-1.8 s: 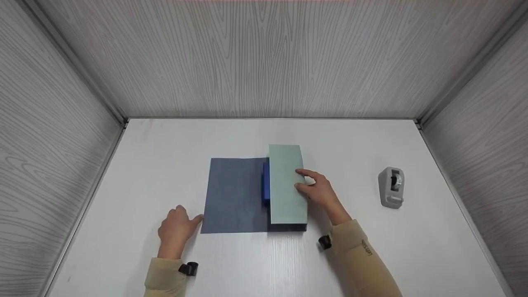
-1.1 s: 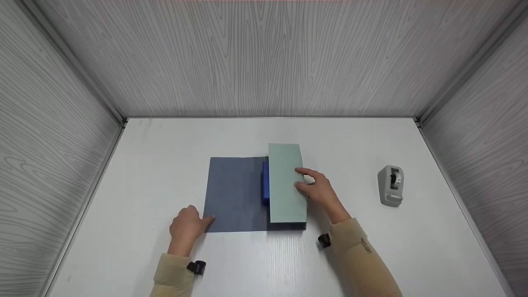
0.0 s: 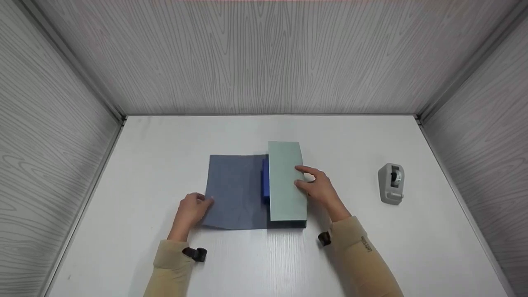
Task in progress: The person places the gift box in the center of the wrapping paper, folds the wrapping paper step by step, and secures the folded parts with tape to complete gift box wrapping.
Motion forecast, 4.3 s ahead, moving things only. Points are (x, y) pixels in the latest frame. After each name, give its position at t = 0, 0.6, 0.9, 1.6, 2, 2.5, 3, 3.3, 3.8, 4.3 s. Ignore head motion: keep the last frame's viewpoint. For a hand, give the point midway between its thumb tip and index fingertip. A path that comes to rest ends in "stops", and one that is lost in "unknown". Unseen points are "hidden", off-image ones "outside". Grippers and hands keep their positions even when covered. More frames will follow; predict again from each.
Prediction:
green and blue wrapping paper: (257, 188) (258, 188) (258, 187) (271, 183) (276, 182) (281, 182) (282, 181) (282, 181) (280, 179) (278, 182)
left hand: (204, 195) (205, 183) (208, 180) (232, 169) (247, 163) (266, 164) (277, 167) (279, 169) (273, 176) (252, 172)

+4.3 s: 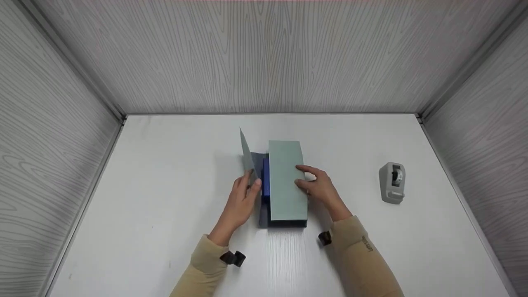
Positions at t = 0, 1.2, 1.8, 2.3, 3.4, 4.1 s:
left hand: (252, 171) (257, 195) (281, 196) (280, 199) (283, 197) (285, 206)

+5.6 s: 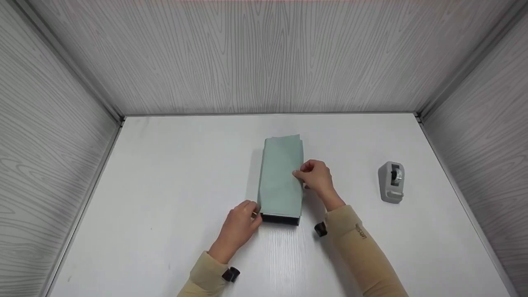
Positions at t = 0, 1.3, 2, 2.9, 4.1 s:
left hand: (255, 210) (266, 172) (268, 173) (271, 175) (275, 177)

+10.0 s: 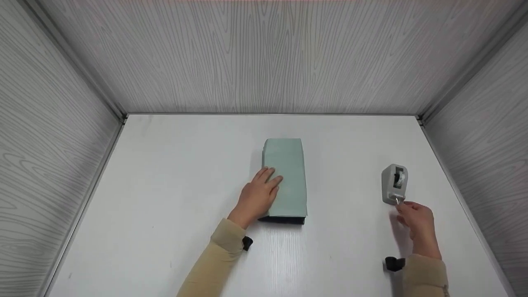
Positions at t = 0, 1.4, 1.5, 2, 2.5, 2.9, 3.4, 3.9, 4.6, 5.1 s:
piece of clear tape: (397, 200) (390, 203) (384, 202) (339, 192) (311, 176) (301, 171) (300, 172) (301, 173) stops
left hand: (277, 178) (277, 178) (277, 178) (277, 177) (278, 176) (282, 175) (289, 172) stops
right hand: (394, 202) (386, 203) (378, 201) (335, 191) (308, 178) (302, 169) (301, 168) (302, 172) stops

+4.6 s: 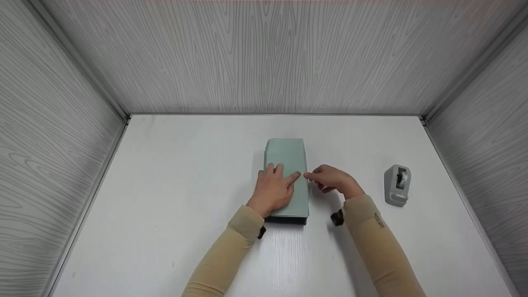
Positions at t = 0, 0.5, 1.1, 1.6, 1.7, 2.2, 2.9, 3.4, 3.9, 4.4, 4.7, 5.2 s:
green and blue wrapping paper: (286, 179) (287, 179) (286, 179) (286, 180) (286, 180) (286, 180) (284, 175) (282, 167) stops
left hand: (294, 173) (294, 173) (294, 173) (291, 175) (289, 176) (276, 177) (269, 180) (268, 174) stops
right hand: (304, 175) (306, 176) (305, 177) (313, 175) (314, 177) (305, 183) (298, 183) (294, 175) stops

